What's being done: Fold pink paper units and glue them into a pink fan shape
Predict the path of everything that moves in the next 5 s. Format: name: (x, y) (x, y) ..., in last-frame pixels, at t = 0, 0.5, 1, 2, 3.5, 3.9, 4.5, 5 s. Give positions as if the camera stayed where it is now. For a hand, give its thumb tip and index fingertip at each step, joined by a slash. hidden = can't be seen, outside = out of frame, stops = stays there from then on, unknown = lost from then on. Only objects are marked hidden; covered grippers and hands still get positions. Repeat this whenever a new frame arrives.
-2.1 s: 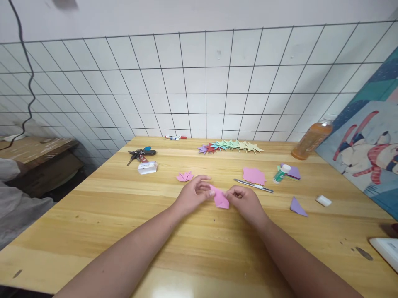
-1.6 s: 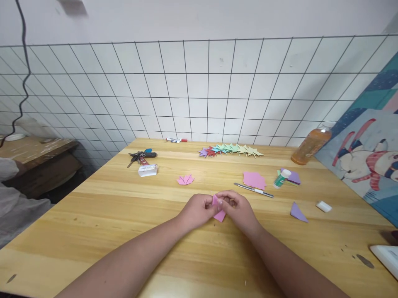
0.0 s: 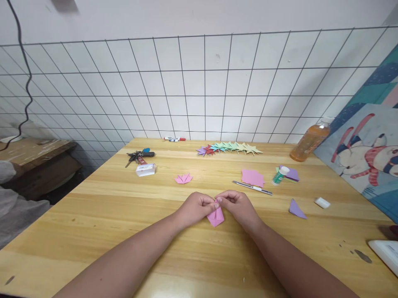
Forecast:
pink folded paper unit: (216, 215) (217, 211) (217, 213) (214, 215) (212, 198) (219, 213) (213, 216) (215, 200)
left hand: (220, 205)/(214, 217) (221, 206)/(214, 213) (222, 209)/(214, 216) (219, 210)/(213, 215) (216, 200)/(214, 205) (221, 213)/(216, 217) (215, 198)/(213, 203) (214, 194)/(215, 199)
right hand: (217, 199)/(216, 199) (222, 191)/(218, 192) (222, 196)/(221, 200) (221, 197)/(219, 198) (219, 199)/(218, 199) (220, 195)/(222, 202) (213, 205)/(217, 211) (218, 199)/(223, 206)

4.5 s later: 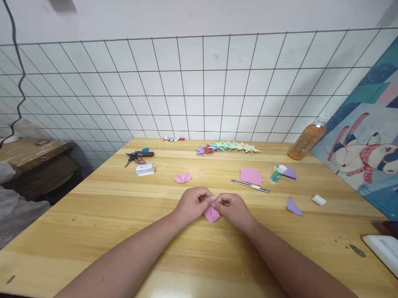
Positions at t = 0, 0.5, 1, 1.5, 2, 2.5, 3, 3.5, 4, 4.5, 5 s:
pink folded paper unit: (212, 214) (214, 198) (211, 196) (213, 193) (215, 190) (215, 190) (213, 189) (211, 192) (211, 192) (216, 195) (219, 202)
left hand: (214, 197)/(212, 202) (213, 193)/(214, 198) (211, 194)/(212, 198) (214, 200)/(216, 202) (218, 199)/(218, 202) (216, 196)/(216, 202) (215, 196)/(216, 200) (219, 197)/(220, 196) (219, 198)/(219, 197) (219, 205)/(219, 211) (219, 206)/(219, 212)
right hand: (212, 203)/(216, 210) (217, 197)/(222, 204) (223, 201)/(214, 195) (220, 202)/(216, 201) (220, 196)/(220, 186) (220, 195)/(219, 196) (219, 194)/(219, 195) (217, 195)/(217, 196) (219, 193)/(219, 196) (214, 200)/(216, 200) (218, 195)/(220, 198)

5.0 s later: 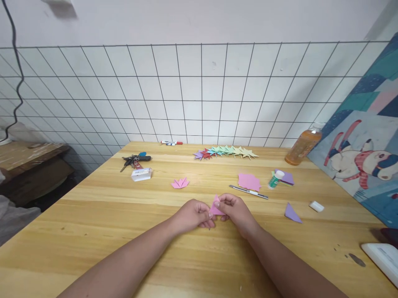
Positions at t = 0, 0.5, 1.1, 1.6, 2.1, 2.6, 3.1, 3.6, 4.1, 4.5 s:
pink folded paper unit: (216, 209) (213, 200) (208, 207) (215, 211) (212, 203) (214, 202) (214, 205) (215, 205) (214, 208) (211, 210)
left hand: (216, 213)/(216, 219) (210, 203)/(209, 208) (209, 197)/(212, 202) (213, 209)/(214, 211) (212, 204)/(211, 208) (211, 204)/(214, 206) (211, 207)/(215, 202) (208, 204)/(209, 212) (214, 211)/(216, 208) (207, 207)/(213, 204)
right hand: (215, 202)/(217, 205) (214, 202)/(217, 207) (212, 208)/(214, 211) (216, 204)/(214, 205) (214, 205)/(214, 205) (218, 198)/(216, 201) (217, 205)/(219, 203) (214, 203)/(217, 204) (217, 210)/(211, 207) (221, 204)/(215, 205)

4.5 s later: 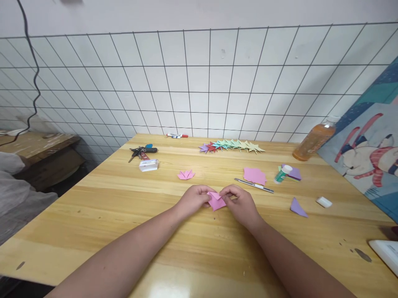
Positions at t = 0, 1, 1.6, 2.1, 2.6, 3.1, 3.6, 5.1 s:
pink folded paper unit: (216, 201) (216, 200) (216, 205) (217, 196) (218, 195) (218, 193) (218, 196) (215, 195)
left hand: (213, 198)/(219, 196) (217, 195)/(217, 196) (218, 196)/(218, 198) (215, 192)/(215, 192) (218, 192)/(217, 192) (219, 195)/(218, 196) (218, 194)/(216, 195) (219, 198)/(215, 198)
right hand: (226, 196)/(221, 196) (220, 198)/(219, 196) (220, 198)/(220, 201) (220, 198)/(221, 200) (216, 200)/(218, 184) (219, 195)/(220, 192) (219, 198)/(219, 196) (219, 198)/(219, 205)

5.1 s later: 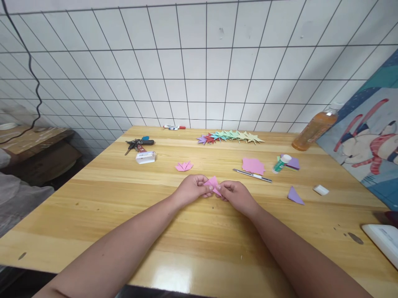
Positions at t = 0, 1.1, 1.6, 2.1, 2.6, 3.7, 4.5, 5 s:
pink folded paper unit: (213, 185) (217, 193) (216, 193) (214, 194) (217, 195) (218, 198) (217, 196) (216, 193)
left hand: (217, 188)/(213, 189) (218, 188)/(216, 191) (216, 187)/(215, 190) (216, 187)/(216, 190) (216, 188)/(216, 192) (215, 191)/(215, 195) stops
right hand: (217, 188)/(217, 195) (217, 187)/(218, 189) (220, 189)/(215, 187) (222, 190)/(214, 190) (218, 188)/(216, 190) (217, 190)/(220, 195) stops

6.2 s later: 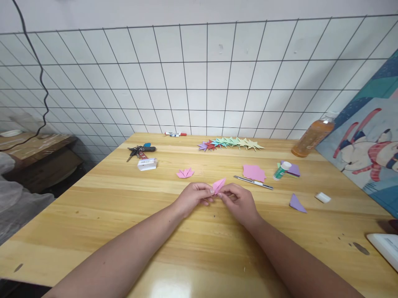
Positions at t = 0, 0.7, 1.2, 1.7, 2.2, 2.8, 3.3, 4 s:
pink folded paper unit: (218, 186) (219, 188) (220, 187) (220, 186) (220, 185) (221, 186) (222, 190) (226, 186)
right hand: (221, 194)/(219, 194) (220, 192)/(223, 196) (220, 191)/(224, 195) (220, 191)/(223, 194) (219, 191)/(224, 177) (220, 190)/(224, 197) (220, 190)/(218, 191) (222, 187)/(220, 188)

